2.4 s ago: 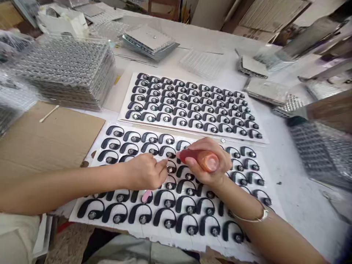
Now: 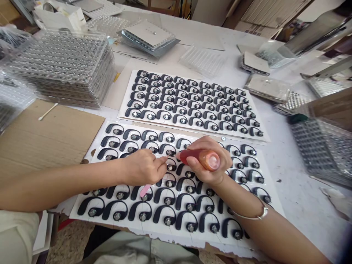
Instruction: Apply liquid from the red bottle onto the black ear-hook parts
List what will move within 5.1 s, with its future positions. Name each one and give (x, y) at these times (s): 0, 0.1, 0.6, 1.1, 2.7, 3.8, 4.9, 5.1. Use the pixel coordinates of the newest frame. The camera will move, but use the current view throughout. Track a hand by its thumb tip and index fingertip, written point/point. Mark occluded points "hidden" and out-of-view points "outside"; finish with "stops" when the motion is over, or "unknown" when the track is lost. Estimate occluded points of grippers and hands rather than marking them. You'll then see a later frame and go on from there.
red squeeze bottle: (198, 158) (198, 158) (198, 158) (196, 159) (215, 115) (191, 135) stops
pink tweezers: (151, 183) (151, 183) (151, 177) (149, 168) hidden (157, 170) stops
left hand: (164, 165)/(163, 164) (164, 165)/(162, 164) (164, 163)/(162, 164) (162, 154)/(165, 153) unknown
right hand: (185, 156)/(189, 149) (185, 156)/(189, 149) (185, 156)/(189, 149) (184, 158)/(187, 151) (221, 92)/(218, 105) (181, 133)/(185, 128) (178, 135)/(184, 130) (178, 135)/(185, 130)

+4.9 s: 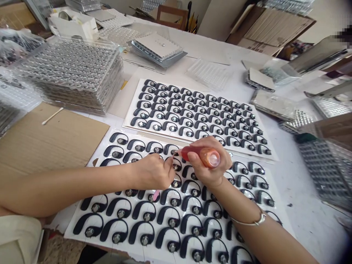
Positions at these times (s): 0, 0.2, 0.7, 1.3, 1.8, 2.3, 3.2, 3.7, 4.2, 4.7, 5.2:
right hand: (187, 151)/(193, 147) (186, 151)/(194, 147) (187, 150)/(195, 147) (192, 153)/(199, 148) (190, 153)/(199, 147) (190, 153)/(200, 148) (192, 153)/(201, 150) stops

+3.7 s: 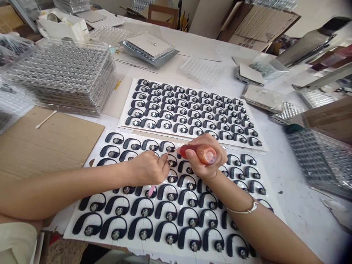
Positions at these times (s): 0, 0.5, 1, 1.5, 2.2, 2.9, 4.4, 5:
red squeeze bottle: (197, 153) (197, 153) (197, 154) (196, 154) (195, 155) (193, 155) hidden outside
pink tweezers: (156, 182) (156, 181) (156, 182) (156, 181) (157, 178) (156, 173) (61, 156) (61, 176)
left hand: (165, 164)/(165, 162) (165, 163)/(165, 162) (165, 163)/(166, 161) (165, 162)/(167, 161) (166, 160)/(165, 159) (165, 155)/(162, 156) (94, 151)/(88, 151) (96, 182)/(97, 171)

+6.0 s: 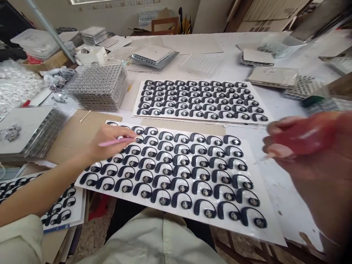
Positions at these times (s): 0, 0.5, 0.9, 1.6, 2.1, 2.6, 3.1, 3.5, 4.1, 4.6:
red squeeze bottle: (305, 136) (195, 115) (194, 126) (183, 131) (183, 132) (184, 132) (185, 132) (189, 133) (185, 134) (185, 134)
pink tweezers: (117, 142) (158, 158) (157, 161) (160, 165) stops
left hand: (135, 141)/(135, 137) (166, 144)/(167, 145) (164, 148)/(166, 146) (166, 150)/(165, 149) stops
right hand: (312, 105)/(272, 121) (192, 110)/(190, 113) (186, 126)/(187, 122) (175, 135)/(176, 126) (175, 135)/(176, 126) (176, 135)/(177, 126) (176, 134)/(178, 126) (181, 134)/(182, 126) (177, 136)/(178, 128) (177, 137)/(178, 129)

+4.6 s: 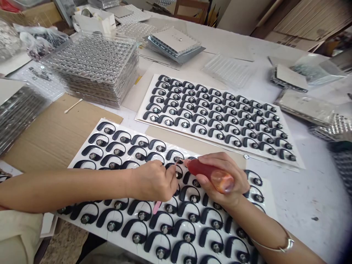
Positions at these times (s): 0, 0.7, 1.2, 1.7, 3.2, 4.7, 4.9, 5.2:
red squeeze bottle: (210, 174) (213, 177) (214, 178) (214, 179) (212, 181) (234, 158) (259, 141) (258, 162)
pink tweezers: (162, 197) (162, 195) (163, 191) (157, 175) (114, 127) (109, 114) (125, 157) (156, 211)
left hand: (172, 177)/(171, 175) (174, 177)/(171, 174) (170, 172)/(171, 173) (170, 166)/(170, 166) (137, 124)/(135, 121) (135, 122)/(132, 121) (145, 157)/(148, 155) (168, 193)/(172, 193)
right hand: (196, 171)/(200, 161) (197, 173)/(201, 164) (198, 174)/(204, 165) (199, 177)/(205, 167) (197, 179)/(201, 168) (239, 150)/(228, 152) (281, 122)/(258, 131) (258, 156)/(245, 152)

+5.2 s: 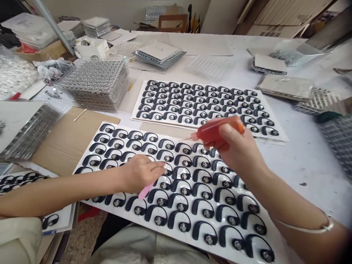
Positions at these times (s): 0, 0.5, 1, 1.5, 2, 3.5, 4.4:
red squeeze bottle: (217, 130) (188, 167) (186, 165) (186, 165) (186, 165) (190, 166) (190, 168)
pink tweezers: (151, 184) (154, 188) stops
right hand: (214, 125)/(210, 125) (178, 167)/(179, 156) (176, 167)/(178, 156) (176, 166)/(177, 156) (176, 166)/(178, 156) (178, 166)/(181, 157) (179, 168)/(180, 158)

